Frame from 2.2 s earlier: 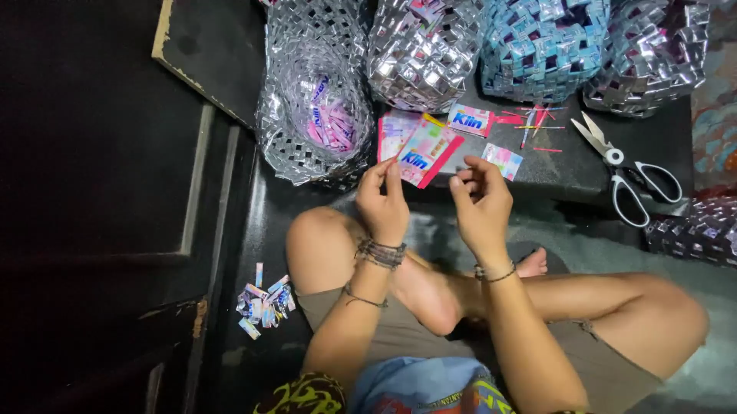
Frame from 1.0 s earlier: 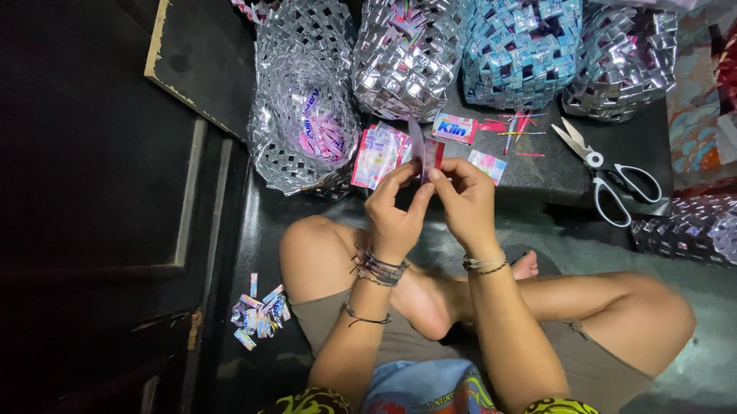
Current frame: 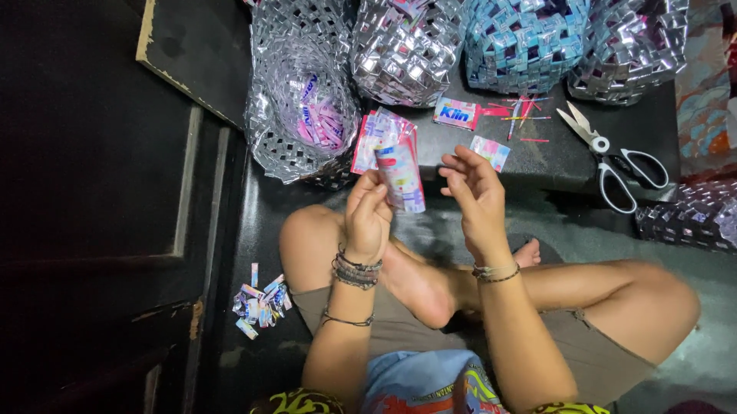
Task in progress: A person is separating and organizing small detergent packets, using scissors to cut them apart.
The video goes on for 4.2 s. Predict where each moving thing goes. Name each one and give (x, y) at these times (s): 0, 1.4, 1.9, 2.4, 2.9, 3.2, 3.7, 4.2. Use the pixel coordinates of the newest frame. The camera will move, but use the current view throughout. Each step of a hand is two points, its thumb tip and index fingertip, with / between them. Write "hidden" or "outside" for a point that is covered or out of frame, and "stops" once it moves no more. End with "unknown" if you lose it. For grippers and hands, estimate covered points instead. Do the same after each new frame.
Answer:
pink Klin detergent sachet: (400, 177) (444, 214) (344, 185) (338, 193) (424, 189) (476, 183) (448, 188) (482, 201)
pink Klin detergent sachet: (403, 176) (461, 212) (462, 179) (378, 134) (382, 143) stops
left hand: (381, 183)/(386, 179) (444, 207)/(429, 239) (334, 181)/(346, 180) (326, 192)/(331, 187) (416, 178)/(425, 172) (460, 192)/(434, 177) (431, 191)/(444, 182) (464, 213)/(441, 178)
right hand: (451, 174)/(458, 149) (468, 205)/(477, 238) (481, 187)/(481, 214) (391, 130)/(404, 131) (444, 203)/(446, 185) (486, 199)/(489, 194) (493, 220)/(492, 215) (498, 208)/(506, 189)

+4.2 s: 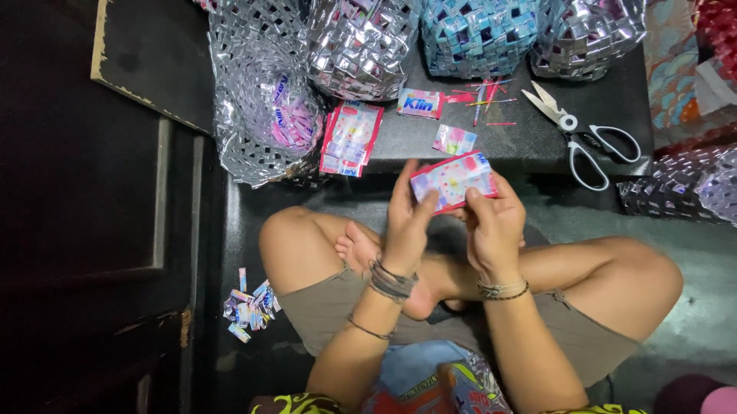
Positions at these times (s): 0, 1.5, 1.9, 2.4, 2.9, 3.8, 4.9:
pink Klin detergent sachet: (454, 183) (429, 170) (437, 173) (442, 174) (444, 174) (469, 165) (495, 146)
black and white scissors: (571, 127) (505, 217) (504, 213) (506, 211) (507, 212) (529, 201) (551, 174)
left hand: (435, 196)/(412, 163) (427, 172)/(421, 169) (437, 175)/(429, 173) (442, 176)/(435, 176) (442, 176)/(436, 176) (467, 167)/(462, 168) (493, 148)/(487, 149)
right hand: (470, 188)/(478, 168) (504, 257)/(505, 214) (504, 251)/(506, 211) (506, 249)/(508, 211) (506, 249)/(508, 209) (523, 235)/(526, 202) (543, 206)/(547, 180)

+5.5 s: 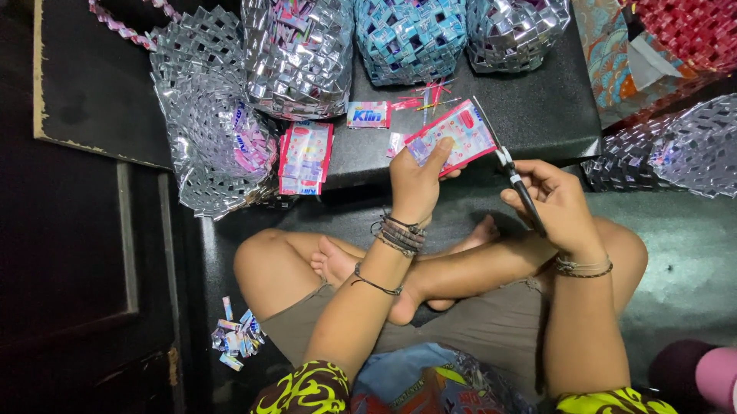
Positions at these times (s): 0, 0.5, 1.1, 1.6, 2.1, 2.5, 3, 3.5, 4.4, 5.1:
pink Klin detergent sachet: (451, 138) (408, 148) (430, 176) (418, 197) (389, 196) (381, 185) (400, 199) (387, 194) (380, 179) (406, 191)
black and white scissors: (508, 162) (519, 137) (503, 137) (503, 137) (503, 137) (503, 137) (503, 137) (503, 137) (478, 181) (464, 165)
left hand: (446, 142)/(445, 143) (384, 158)/(401, 149) (407, 199)/(420, 171) (399, 194)/(396, 178) (370, 194)/(369, 189) (364, 191)/(361, 187) (344, 189)/(378, 182) (371, 192)/(372, 174) (361, 178)/(336, 151) (380, 196)/(394, 182)
right hand: (505, 195)/(509, 169) (525, 177)/(546, 148) (436, 197)/(433, 177) (427, 196)/(419, 186) (427, 180)/(425, 160) (426, 179)/(412, 175) (421, 190)/(419, 186) (514, 165)/(516, 140) (477, 213)/(491, 182) (438, 194)/(465, 165)

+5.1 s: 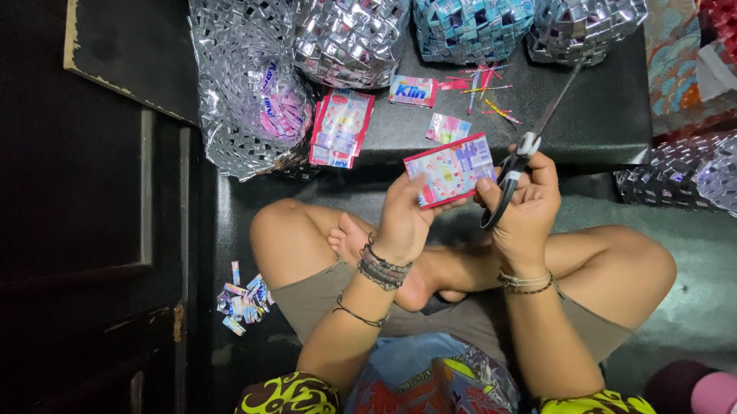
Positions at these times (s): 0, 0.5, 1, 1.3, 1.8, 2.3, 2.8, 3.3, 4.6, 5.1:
pink Klin detergent sachet: (450, 170) (447, 174) (419, 161) (447, 186) (467, 180) (464, 181) (442, 171) (453, 172) (428, 161) (428, 162)
black and white scissors: (525, 149) (518, 154) (500, 183) (518, 180) (544, 161) (539, 160) (549, 159) (536, 167) (487, 204) (489, 204)
left hand: (423, 172)/(438, 159) (434, 169)/(439, 169) (414, 163)/(412, 162) (451, 187)/(449, 194) (406, 172)/(390, 128) (454, 196)/(449, 191) (434, 182)/(427, 184) (449, 188)/(439, 184) (424, 172)/(421, 171) (427, 175)/(424, 172)
right hand: (485, 178)/(519, 151) (479, 184)/(508, 155) (488, 216)/(499, 181) (511, 212)/(505, 182) (489, 192)/(521, 161) (486, 187)/(518, 161) (507, 182)/(530, 159) (490, 189)/(517, 167) (479, 240)/(485, 204) (482, 235)/(488, 203)

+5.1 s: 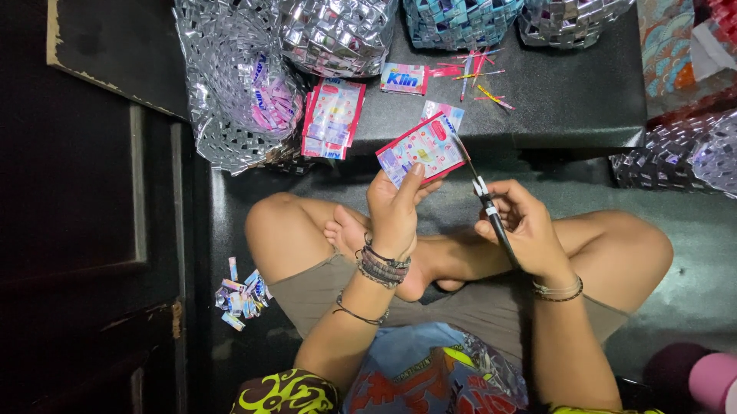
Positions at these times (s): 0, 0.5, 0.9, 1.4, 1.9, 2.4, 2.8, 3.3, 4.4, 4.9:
pink Klin detergent sachet: (420, 152) (421, 155) (427, 159) (448, 132) (461, 115) (461, 109) (426, 114) (451, 137) (429, 204) (420, 198)
black and white scissors: (483, 192) (484, 196) (487, 195) (500, 167) (514, 148) (519, 137) (571, 106) (559, 105) stops
left hand: (419, 165)/(416, 162) (413, 153)/(412, 151) (419, 158)/(416, 153) (437, 134)/(434, 128) (451, 114)/(448, 109) (452, 106)/(449, 104) (397, 114)/(414, 112) (434, 152)/(462, 134) (423, 214)/(412, 180) (421, 185)/(418, 177)
right hand: (476, 224)/(482, 191) (480, 230)/(485, 198) (483, 230)/(486, 198) (496, 200)/(500, 172) (510, 180)/(515, 156) (514, 171)/(522, 148) (572, 151)/(602, 110) (484, 155)/(470, 130) (433, 195)/(438, 184) (425, 195)/(428, 183)

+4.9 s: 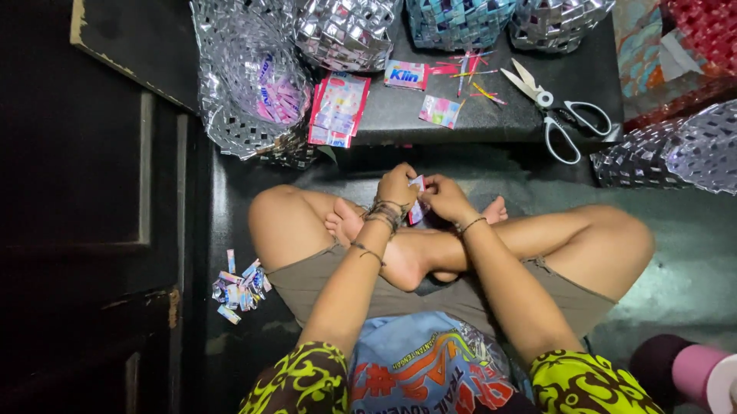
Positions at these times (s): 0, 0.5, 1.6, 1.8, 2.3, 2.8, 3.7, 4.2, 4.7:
pink Klin detergent sachet: (416, 200) (407, 176) (419, 144) (420, 145) (420, 147) (418, 142) (393, 134) (422, 141) (422, 158)
small pastel sachet cutout: (440, 110) (440, 110) (440, 110) (440, 110) (440, 110) (440, 110) (436, 118) (449, 138) (457, 146)
thin yellow sachet trimming: (487, 93) (487, 93) (490, 78) (490, 82) (484, 82) (485, 80) stops
left hand: (417, 187)/(414, 179) (406, 176)/(403, 175) (416, 145)/(422, 128) (416, 146)/(421, 131) (416, 148)/(421, 134) (414, 141)/(414, 138) (382, 135)/(388, 127) (413, 146)/(432, 134) (417, 161)/(424, 149)
right hand: (421, 197)/(422, 186) (430, 174)/(428, 164) (504, 99)/(507, 69) (507, 97)/(507, 73) (497, 93)/(494, 74) (471, 98)/(465, 74) (441, 119)/(439, 103) (468, 133)/(462, 135) (475, 141)/(466, 144)

